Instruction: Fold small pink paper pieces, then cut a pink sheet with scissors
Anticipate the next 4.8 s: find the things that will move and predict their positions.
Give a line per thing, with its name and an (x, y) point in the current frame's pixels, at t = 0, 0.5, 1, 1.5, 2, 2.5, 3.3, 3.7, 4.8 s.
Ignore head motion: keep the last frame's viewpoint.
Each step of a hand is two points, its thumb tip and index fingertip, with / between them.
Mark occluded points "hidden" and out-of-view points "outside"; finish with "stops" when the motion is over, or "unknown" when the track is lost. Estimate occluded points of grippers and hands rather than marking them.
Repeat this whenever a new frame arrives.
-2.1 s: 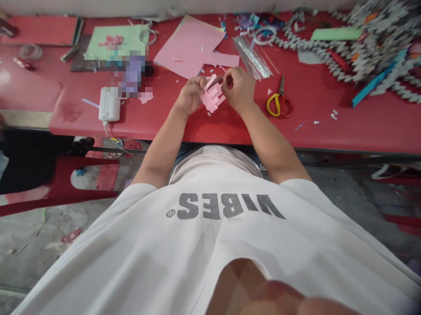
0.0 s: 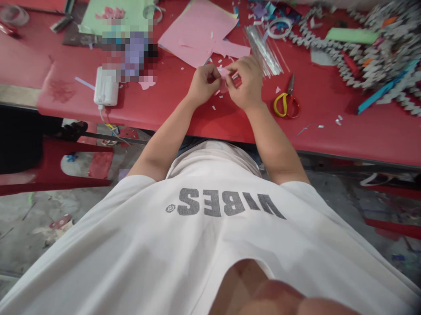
small pink paper cutout with slits: (223, 77) (221, 76) (221, 75) (221, 75) (222, 73) (223, 68) (223, 73) stops
right hand: (223, 76)/(224, 76) (221, 80)/(222, 80) (220, 78)/(223, 82) (221, 80)/(223, 84) (220, 80)/(218, 85) (218, 83)/(220, 86) (225, 74)/(222, 78) (224, 80)/(219, 82) (223, 76)/(218, 80)

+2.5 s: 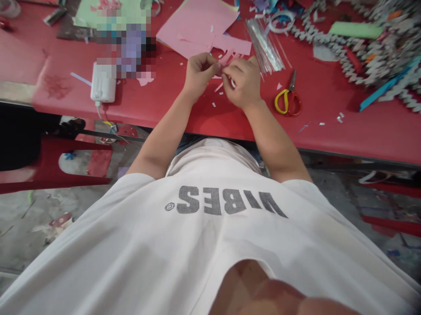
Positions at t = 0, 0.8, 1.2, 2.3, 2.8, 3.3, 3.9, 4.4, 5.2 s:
left hand: (221, 63)/(218, 68) (225, 70)/(222, 74) (224, 70)/(221, 73) (227, 76)/(222, 78) (222, 66)/(218, 67) (224, 66)/(220, 67) (224, 63)/(223, 62) (215, 55)/(211, 56) (225, 74)/(223, 35)
right hand: (219, 79)/(221, 82) (226, 70)/(223, 74) (224, 76)/(220, 77) (224, 72)/(219, 76) (234, 65)/(231, 56) (228, 74)/(227, 68) (230, 66)/(236, 60) (229, 64)/(235, 64) (227, 63)/(239, 65)

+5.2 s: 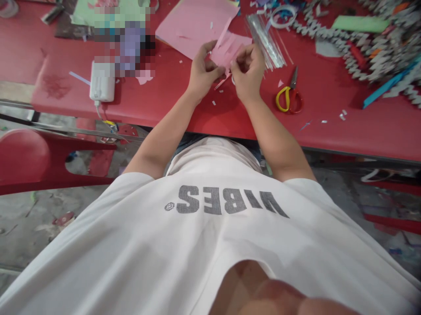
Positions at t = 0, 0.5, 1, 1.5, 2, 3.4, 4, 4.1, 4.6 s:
left hand: (225, 71)/(222, 31) (223, 70)/(220, 29) (219, 65)/(213, 23) (225, 72)/(220, 29) (218, 65)/(216, 26) (217, 68)/(218, 32) (217, 68)/(220, 42) (219, 67)/(217, 40) (217, 68)/(218, 46)
right hand: (227, 60)/(239, 62) (225, 62)/(237, 61) (228, 60)/(238, 61) (227, 60)/(235, 61) (230, 57)/(234, 60) (222, 63)/(226, 66) (219, 64)/(224, 64) (219, 64)/(225, 65) (221, 64)/(225, 67)

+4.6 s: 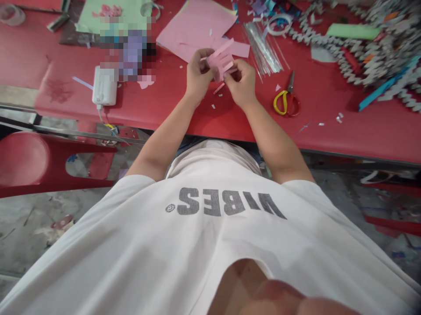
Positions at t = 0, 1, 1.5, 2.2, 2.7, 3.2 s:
small pink paper cutout with slits: (221, 61) (220, 65) (225, 77) (225, 80) (218, 68) (223, 77)
right hand: (219, 70)/(224, 73) (218, 70)/(224, 76) (227, 65)/(221, 68) (219, 67)/(220, 73) (234, 53)/(230, 58) (229, 79)/(236, 82)

